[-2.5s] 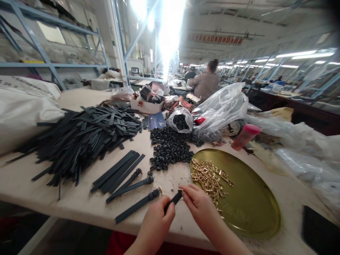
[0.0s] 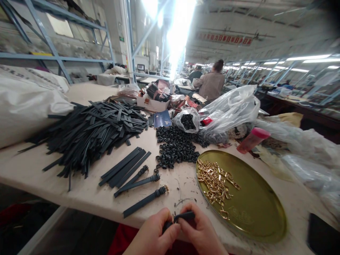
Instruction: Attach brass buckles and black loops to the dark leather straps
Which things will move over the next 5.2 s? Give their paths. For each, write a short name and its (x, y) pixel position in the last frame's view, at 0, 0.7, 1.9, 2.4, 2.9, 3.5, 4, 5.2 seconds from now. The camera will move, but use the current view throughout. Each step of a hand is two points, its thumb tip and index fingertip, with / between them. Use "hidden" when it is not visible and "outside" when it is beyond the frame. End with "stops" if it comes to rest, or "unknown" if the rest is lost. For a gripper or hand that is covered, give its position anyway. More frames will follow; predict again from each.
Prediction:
dark leather strap: (180, 218) (175, 191) (176, 207) (173, 211) (174, 218) (170, 234) (170, 225) outside
brass buckle: (174, 216) (170, 191) (171, 208) (175, 205) (172, 214) (182, 231) (183, 217) hidden
black loop: hidden (186, 156) (181, 202) (178, 208) (178, 217) (175, 233) (173, 224) outside
left hand: (180, 226)/(173, 233) (176, 192)/(177, 198) (175, 208)/(175, 218) (176, 214)/(176, 221) (174, 220)/(176, 211) (178, 239)/(175, 235) (174, 230)/(174, 225) outside/(185, 250)
right hand: (177, 221)/(182, 221) (186, 157)/(185, 161) (186, 201)/(185, 200) (181, 208)/(180, 203) (190, 208)/(181, 208) (183, 233)/(182, 236) (174, 220)/(177, 214) outside

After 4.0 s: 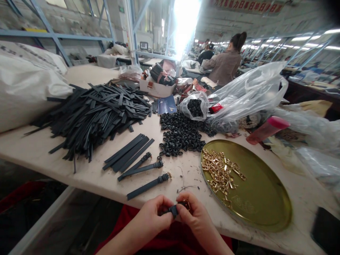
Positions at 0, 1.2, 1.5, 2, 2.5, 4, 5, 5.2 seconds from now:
dark leather strap: (171, 210) outside outside (179, 245) outside (177, 228) (143, 192) (150, 193)
black loop: (174, 210) (179, 250) (182, 254) (179, 242) (179, 253) (177, 228) hidden hidden
dark leather strap: (138, 156) (138, 156) (138, 156) (138, 156) (138, 156) (138, 156) (144, 145) (145, 151)
dark strap with buckle: (141, 170) (141, 170) (141, 170) (141, 170) (141, 170) (141, 170) (145, 182) (147, 183)
dark strap with buckle: (138, 164) (138, 164) (138, 164) (138, 164) (138, 164) (138, 164) (144, 175) (147, 175)
left hand: (175, 216)/(175, 211) (175, 252)/(185, 234) outside/(187, 242) (176, 248)/(184, 232) outside/(183, 249) (176, 234)/(178, 245) (142, 155)/(141, 156) (139, 155)/(140, 155)
right hand: (175, 206)/(179, 201) (186, 247)/(183, 251) (190, 254)/(186, 253) (185, 241)/(185, 243) outside (181, 231)/(172, 228) (158, 177)/(161, 165) (165, 172)/(167, 162)

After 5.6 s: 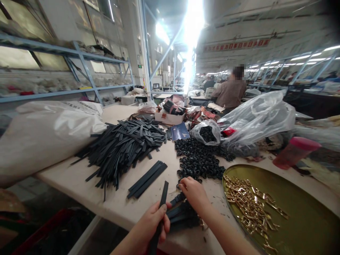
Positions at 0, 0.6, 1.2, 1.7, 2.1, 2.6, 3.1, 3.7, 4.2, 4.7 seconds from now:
dark leather strap: (161, 209) (173, 200) (201, 222) (194, 215) (202, 221) (212, 229) outside (212, 244) (213, 244) outside
black loop: (178, 186) (181, 189) (196, 223) hidden hidden hidden hidden hidden hidden hidden
brass buckle: hidden hidden hidden hidden (230, 188) (221, 221) (215, 236) (203, 246) (203, 242) outside
left hand: (167, 204)/(171, 206) (173, 204)/(179, 213) (197, 225)/(198, 234) (193, 215)/(194, 233) unknown
right hand: (183, 185)/(181, 186) (181, 185)/(183, 190) (195, 226)/(195, 225) (231, 200)/(228, 202) (232, 193)/(230, 197) (216, 223)/(217, 225) (218, 236)/(214, 225) (212, 244)/(204, 236) (210, 242)/(207, 243) outside

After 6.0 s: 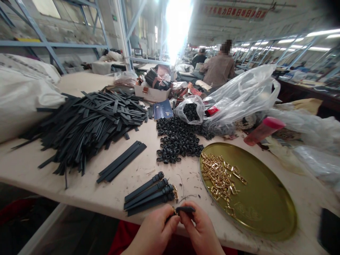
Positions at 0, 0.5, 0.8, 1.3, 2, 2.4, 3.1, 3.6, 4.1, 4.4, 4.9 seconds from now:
dark leather strap: (182, 210) (173, 193) (170, 194) (172, 197) (176, 215) (182, 215) (176, 233) (176, 249) outside (172, 232) (161, 197)
brass buckle: (175, 210) (167, 196) hidden hidden hidden (175, 213) (192, 222) (193, 241) hidden hidden hidden
black loop: hidden hidden (178, 165) (178, 192) (179, 213) (180, 217) (181, 230) (176, 249) outside (172, 231) (163, 195)
left hand: (178, 217)/(176, 228) (175, 196)/(175, 201) (173, 195)/(170, 204) (173, 201)/(173, 207) (178, 221)/(181, 222) (177, 218)/(178, 211) (180, 240)/(180, 237) outside/(188, 252) outside/(192, 254) (173, 246)/(184, 228) (158, 201)/(160, 205)
right hand: (180, 212)/(177, 215) (186, 166)/(182, 164) (180, 166)/(178, 169) (181, 186)/(182, 192) (181, 211)/(181, 210) (194, 201)/(181, 214) (188, 227)/(188, 233) (180, 240)/(184, 239) outside (175, 229)/(169, 230) (167, 183)/(164, 189)

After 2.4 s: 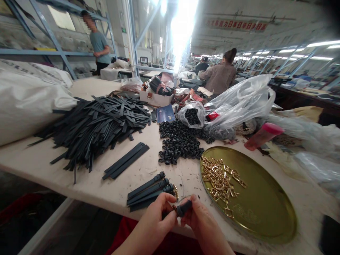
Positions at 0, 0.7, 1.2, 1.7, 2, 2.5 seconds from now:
dark leather strap: (181, 209) (176, 225) (175, 240) outside (172, 226) (163, 193)
brass buckle: (175, 207) (191, 216) (191, 233) hidden hidden hidden
black loop: (180, 210) (181, 223) (175, 240) (178, 254) (172, 224) (165, 191)
left hand: (177, 212)/(178, 206) (179, 231)/(180, 230) outside/(186, 242) outside/(190, 246) (172, 238)/(183, 222) (160, 196)/(161, 201)
right hand: (193, 196)/(181, 208) (186, 219)/(187, 227) (179, 232)/(183, 232) (183, 251)/outside (175, 223)/(169, 224) (168, 181)/(166, 187)

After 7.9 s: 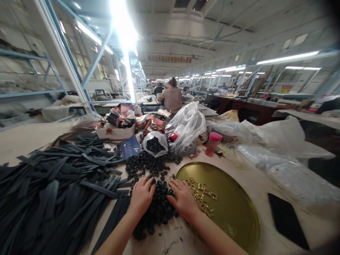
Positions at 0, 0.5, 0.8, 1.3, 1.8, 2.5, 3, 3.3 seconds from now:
heap of brass buckles: (198, 195) (190, 204) (188, 203) (193, 207) stops
dark leather strap: hidden hidden (135, 218) outside (132, 251) outside outside (167, 252)
black loop: hidden hidden hidden hidden (146, 241) (150, 220) outside hidden
left hand: (153, 186)/(154, 180) (154, 223)/(146, 209) (140, 225)/(136, 213) outside (138, 238)/(145, 246) (142, 243)/(149, 244) outside outside/(164, 245)
right hand: (170, 194)/(171, 182) (189, 196)/(187, 187) (188, 204)/(185, 192) (154, 249)/outside (144, 237)/(149, 246) (150, 218)/(151, 219) outside (163, 254)/(166, 250)

